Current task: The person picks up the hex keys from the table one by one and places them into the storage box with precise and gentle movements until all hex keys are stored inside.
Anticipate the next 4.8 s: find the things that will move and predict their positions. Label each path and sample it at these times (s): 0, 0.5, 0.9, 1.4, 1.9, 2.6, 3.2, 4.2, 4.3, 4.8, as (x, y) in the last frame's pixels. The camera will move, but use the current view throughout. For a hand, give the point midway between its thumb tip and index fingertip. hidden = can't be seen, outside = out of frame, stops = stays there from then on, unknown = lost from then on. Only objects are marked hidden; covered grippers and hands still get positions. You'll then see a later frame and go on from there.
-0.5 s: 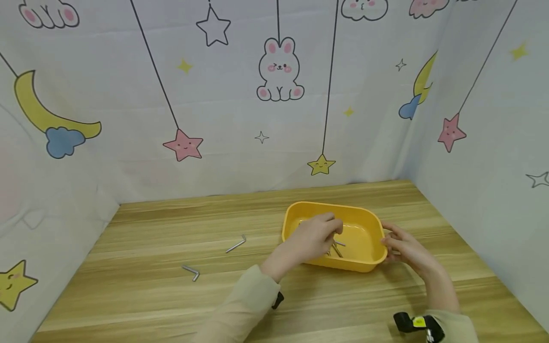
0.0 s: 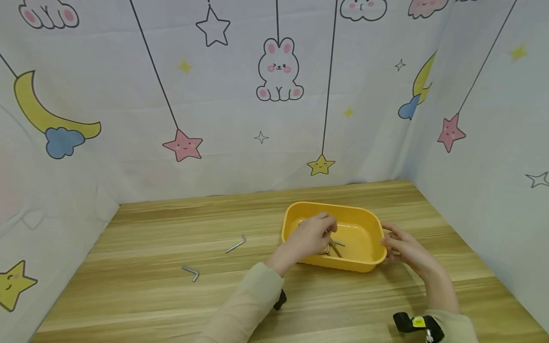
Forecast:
left hand: (326, 233) (324, 238) (322, 237) (322, 237) (321, 239) (314, 244) (305, 244) (289, 231) (287, 231) (275, 225)

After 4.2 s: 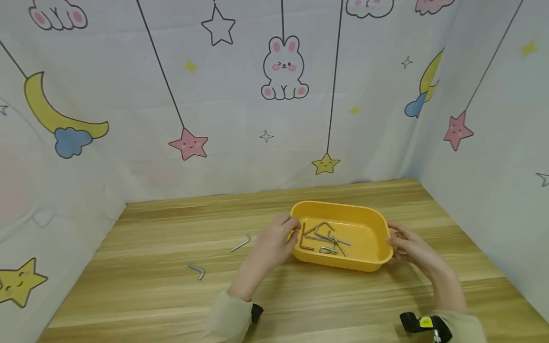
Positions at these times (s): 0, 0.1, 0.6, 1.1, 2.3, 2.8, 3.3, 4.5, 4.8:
left hand: (294, 230) (292, 229) (280, 224) (264, 220) (244, 233) (245, 238) (247, 237) (252, 238) (256, 238)

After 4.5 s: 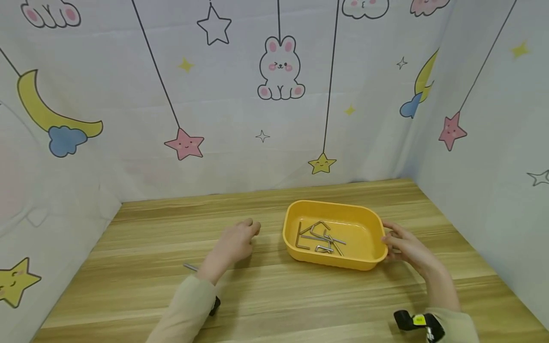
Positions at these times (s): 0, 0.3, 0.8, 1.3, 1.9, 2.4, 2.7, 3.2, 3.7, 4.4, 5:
left hand: (249, 237) (252, 238) (261, 243) (270, 247) (285, 246) (298, 241) (305, 239) (310, 233) stops

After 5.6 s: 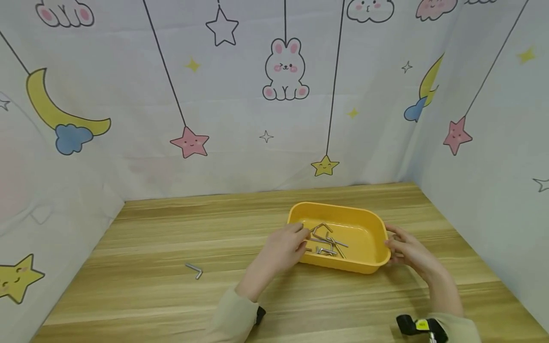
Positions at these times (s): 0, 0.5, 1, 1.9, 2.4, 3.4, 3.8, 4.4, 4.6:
left hand: (302, 241) (292, 241) (281, 248) (253, 261) (231, 262) (203, 263) (197, 264) stops

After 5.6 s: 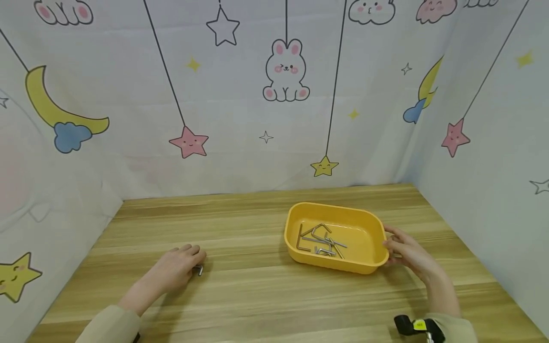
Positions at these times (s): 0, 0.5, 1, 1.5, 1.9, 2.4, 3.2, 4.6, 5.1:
short thick silver hex key: (198, 267) (202, 266) (211, 266) (222, 266) (233, 266) (249, 263) (272, 253) (305, 237) (308, 245)
left hand: (194, 262) (196, 264) (204, 264) (215, 264) (225, 263) (239, 260) (262, 249) (303, 232) (307, 235)

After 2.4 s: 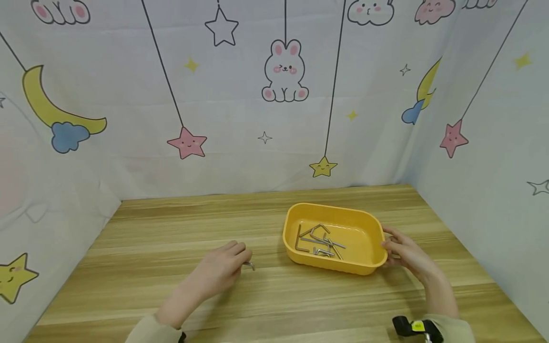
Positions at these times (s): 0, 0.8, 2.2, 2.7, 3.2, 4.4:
short thick silver hex key: (248, 264) (270, 253) (304, 238) (306, 246) stops
left hand: (238, 261) (260, 250) (302, 232) (305, 236) (306, 233) (295, 238)

